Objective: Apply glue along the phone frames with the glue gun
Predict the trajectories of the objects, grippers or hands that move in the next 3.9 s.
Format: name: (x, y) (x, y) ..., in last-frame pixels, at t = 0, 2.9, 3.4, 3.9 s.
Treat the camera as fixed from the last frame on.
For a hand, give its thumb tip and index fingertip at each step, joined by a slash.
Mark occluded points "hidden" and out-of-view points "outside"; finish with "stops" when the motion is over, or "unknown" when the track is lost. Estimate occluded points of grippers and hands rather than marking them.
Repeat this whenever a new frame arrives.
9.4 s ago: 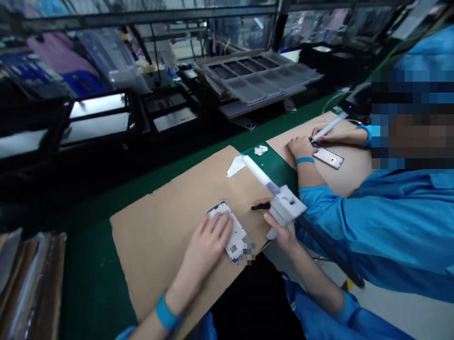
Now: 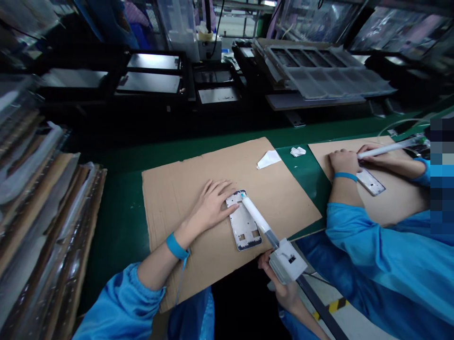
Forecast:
left hand: (238, 205)/(237, 191) (236, 206)/(236, 192) (235, 204)/(235, 191) (228, 197)/(231, 185)

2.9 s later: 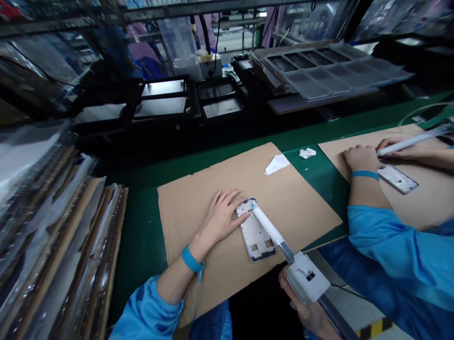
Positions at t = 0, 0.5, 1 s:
left hand: (248, 214)/(247, 199) (247, 213)/(246, 199) (239, 206)/(241, 193)

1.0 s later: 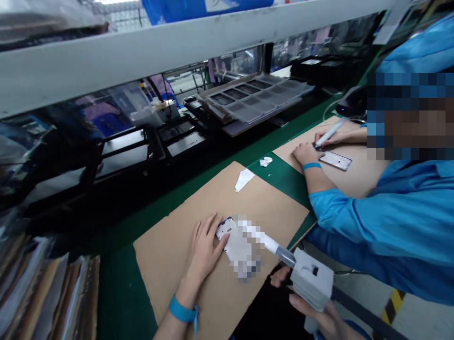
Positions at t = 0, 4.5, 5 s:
left hand: (223, 233)/(222, 219) (238, 242)/(226, 222) (241, 245)/(230, 226)

